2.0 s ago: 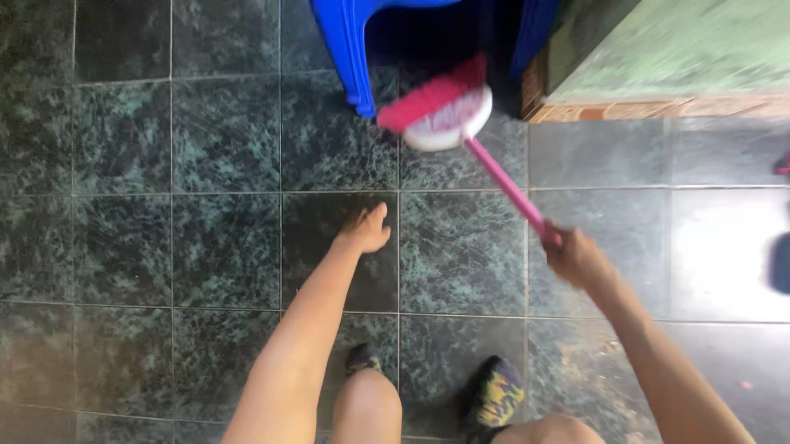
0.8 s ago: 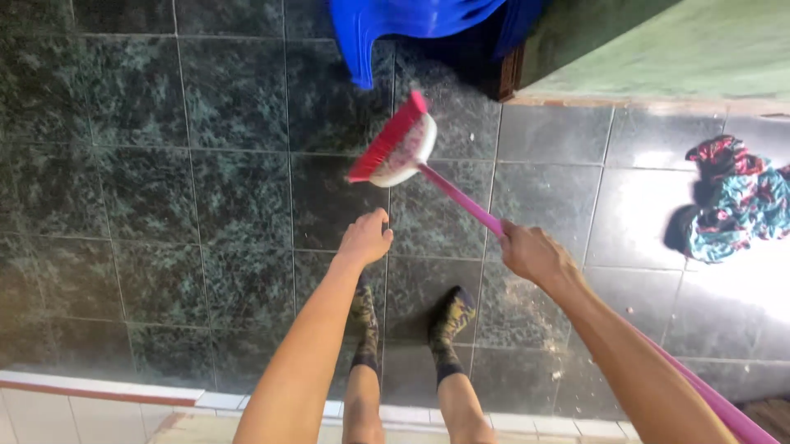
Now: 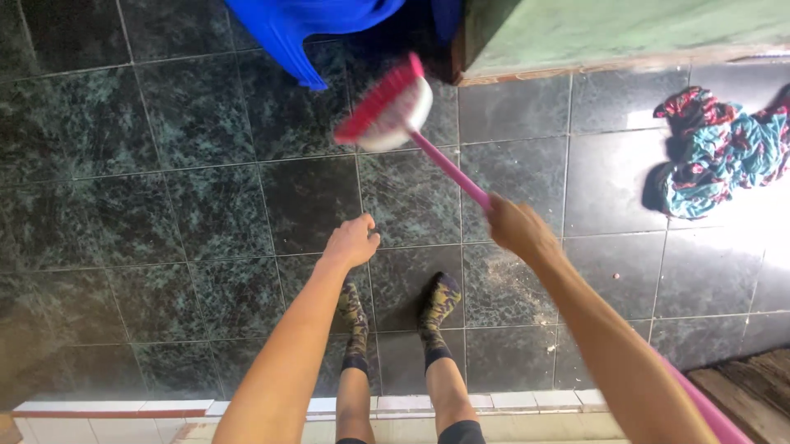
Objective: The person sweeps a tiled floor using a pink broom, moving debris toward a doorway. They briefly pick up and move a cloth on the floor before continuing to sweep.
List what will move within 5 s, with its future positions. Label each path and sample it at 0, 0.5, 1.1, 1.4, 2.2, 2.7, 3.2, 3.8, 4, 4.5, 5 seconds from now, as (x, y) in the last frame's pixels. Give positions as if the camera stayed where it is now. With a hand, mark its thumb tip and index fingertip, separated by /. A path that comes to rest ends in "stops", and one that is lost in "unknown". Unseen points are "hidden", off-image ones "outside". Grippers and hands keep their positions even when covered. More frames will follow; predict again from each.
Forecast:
pink broom: (467, 185) (525, 240) (425, 244) (514, 257) (307, 279) (557, 302) (492, 274) (661, 337) (567, 262) (639, 268) (631, 226)
left hand: (377, 238)/(373, 233) (381, 263)/(374, 256) (381, 285)/(375, 276) (374, 305)/(369, 297) (266, 347)/(260, 338) (346, 345)/(342, 336) (357, 335)/(349, 322) (461, 302)/(452, 289) (465, 268)/(457, 255) (449, 237)/(442, 228) (505, 246)/(501, 234)
right hand: (490, 214)/(488, 218) (541, 265)/(536, 260) (449, 260)/(453, 264) (550, 289)/(548, 282) (329, 295)/(332, 288) (589, 336)/(595, 334) (517, 294)/(511, 286) (695, 382)/(678, 374) (579, 292)/(574, 281) (649, 294)/(640, 288) (634, 256)/(621, 250)

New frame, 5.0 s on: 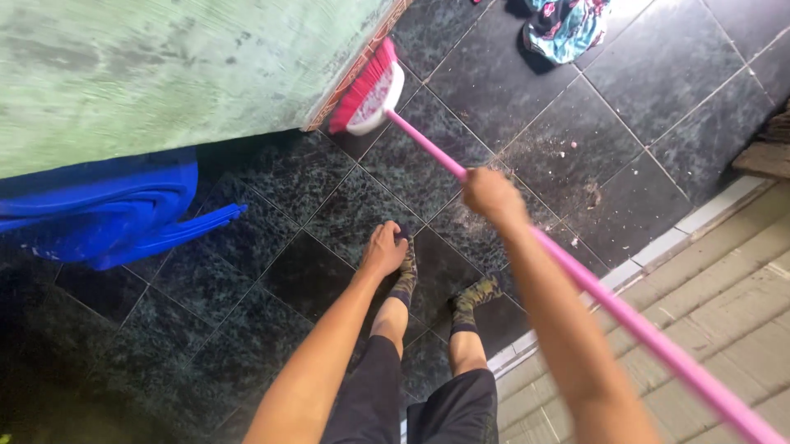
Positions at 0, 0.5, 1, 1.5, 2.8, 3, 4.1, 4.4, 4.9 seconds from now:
pink broom: (457, 169) (550, 207) (563, 185) (624, 237) (719, 61) (673, 65) outside (768, 215) outside
teal floral cloth: (564, 27) (564, 27) (564, 27) (564, 27) (564, 27) (564, 27) outside outside outside
left hand: (403, 241)/(397, 233) (407, 263)/(400, 256) (425, 244)/(419, 238) (432, 270)/(426, 265) (533, 92)/(536, 76) (534, 71)/(537, 59) outside outside outside
right hand: (471, 193)/(470, 188) (555, 235)/(553, 225) (543, 196)/(545, 200) (580, 232)/(571, 238) (641, 109)/(642, 112) (607, 104)/(615, 105) (619, 236)/(615, 236) (638, 227)/(631, 226) (706, 245)/(720, 235)

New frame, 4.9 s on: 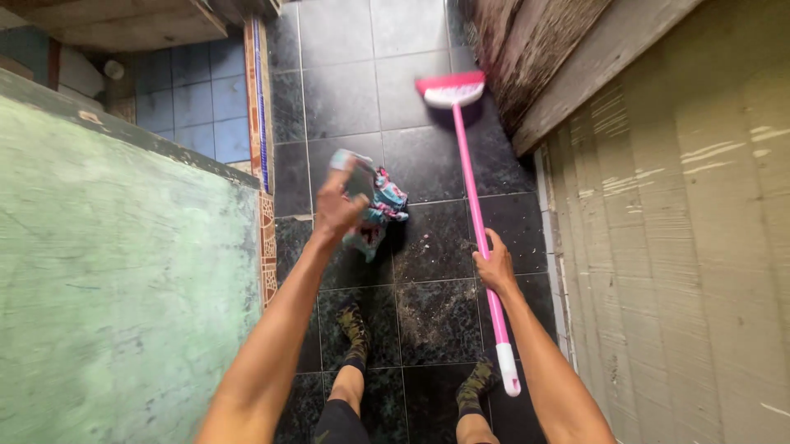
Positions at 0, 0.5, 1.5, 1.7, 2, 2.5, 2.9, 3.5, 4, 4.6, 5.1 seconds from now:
pink broom: (474, 203) (779, 353) outside outside outside outside stops
teal floral cloth: (373, 203) (385, 207) outside outside outside outside outside outside outside (429, 439) outside
left hand: (366, 206)/(351, 161) (354, 130)/(319, 70) outside outside outside outside outside (277, 375)/(287, 368) outside outside/(322, 437) outside/(372, 386)
right hand: (474, 255)/(480, 241) (600, 225)/(591, 235) outside outside outside outside outside/(733, 346) unknown

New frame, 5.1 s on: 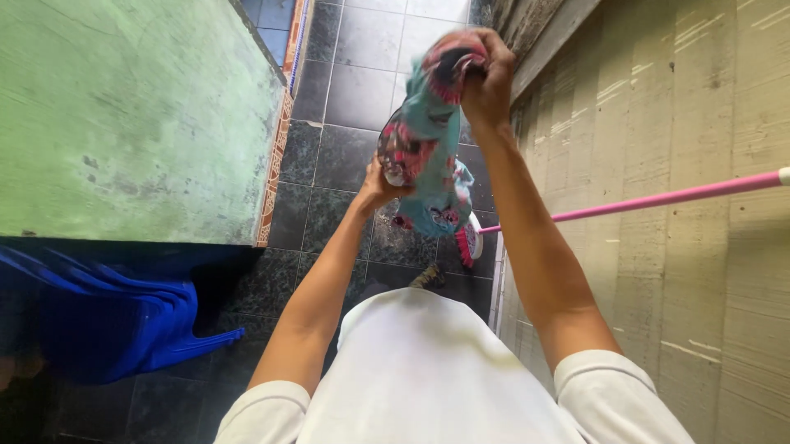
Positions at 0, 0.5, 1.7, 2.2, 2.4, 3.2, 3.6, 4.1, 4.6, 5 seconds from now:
teal floral cloth: (428, 142) (433, 136) (424, 196) (427, 261) (407, 281) (242, 347) (158, 338) (120, 335) stops
left hand: (416, 192)/(377, 148) (394, 161)/(403, 152) (302, 215)/(293, 211) (291, 277)/(285, 270) (284, 311)/(276, 302) (157, 413)/(158, 403) (28, 422)/(37, 407) (58, 399)/(71, 387) (219, 325)/(228, 317) (351, 295)/(354, 291)
right hand: (446, 61)/(435, 57) (525, 80)/(562, 45) (418, 190)/(428, 189) (419, 271)/(435, 265) (355, 323)/(395, 299) (158, 416)/(172, 395) (57, 379)/(72, 359) (127, 341)/(144, 329) (349, 329)/(344, 322) (497, 341)/(482, 329)

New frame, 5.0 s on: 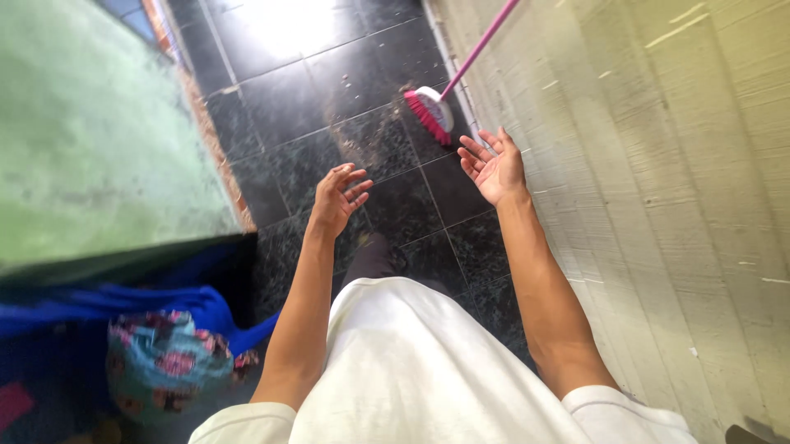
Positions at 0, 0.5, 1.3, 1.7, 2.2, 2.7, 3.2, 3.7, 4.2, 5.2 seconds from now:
pink broom: (467, 65) (467, 65) outside outside (500, 20) (399, 74) (353, 36) outside (325, 58) (309, 54)
left hand: (348, 166)/(350, 166) (410, 60)/(412, 64) (364, 90)/(366, 94) (391, 169)/(394, 168) (329, 150)/(332, 148) (238, 22)/(255, 16) outside outside unknown
right hand: (500, 126)/(482, 133) outside/(563, 5) outside outside outside/(502, 0) (387, 76)/(398, 80) (342, 48)/(352, 43) (301, 8)/outside (311, 68)/(329, 59) (293, 84)/(311, 77)

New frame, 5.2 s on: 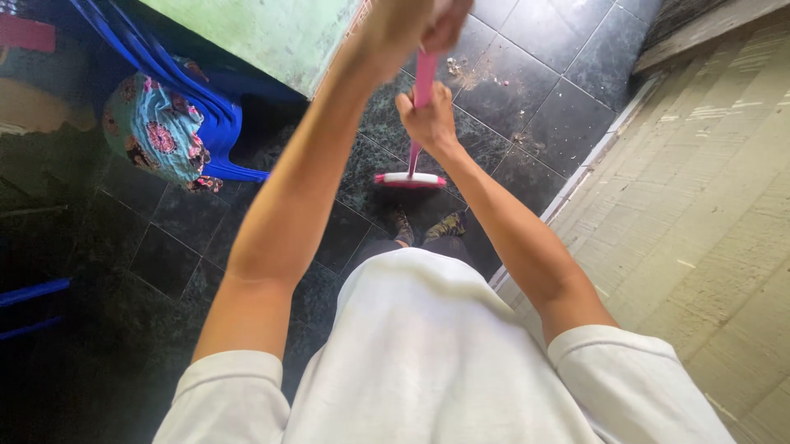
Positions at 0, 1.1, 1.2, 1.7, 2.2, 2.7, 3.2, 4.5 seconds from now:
pink broom: (420, 117) (507, 85) (499, 111) (504, 122) (505, 127) (518, 210) outside outside
left hand: (475, 15)/(447, 56) outside outside (477, 127)/(450, 110) outside (566, 164)/(555, 154) outside outside
right hand: (407, 99)/(421, 114) (483, 97)/(483, 120) (476, 120)/(476, 142) (477, 103)/(473, 123) (496, 89)/(483, 122) (499, 198)/(494, 197) (638, 2)/(636, 13) outside

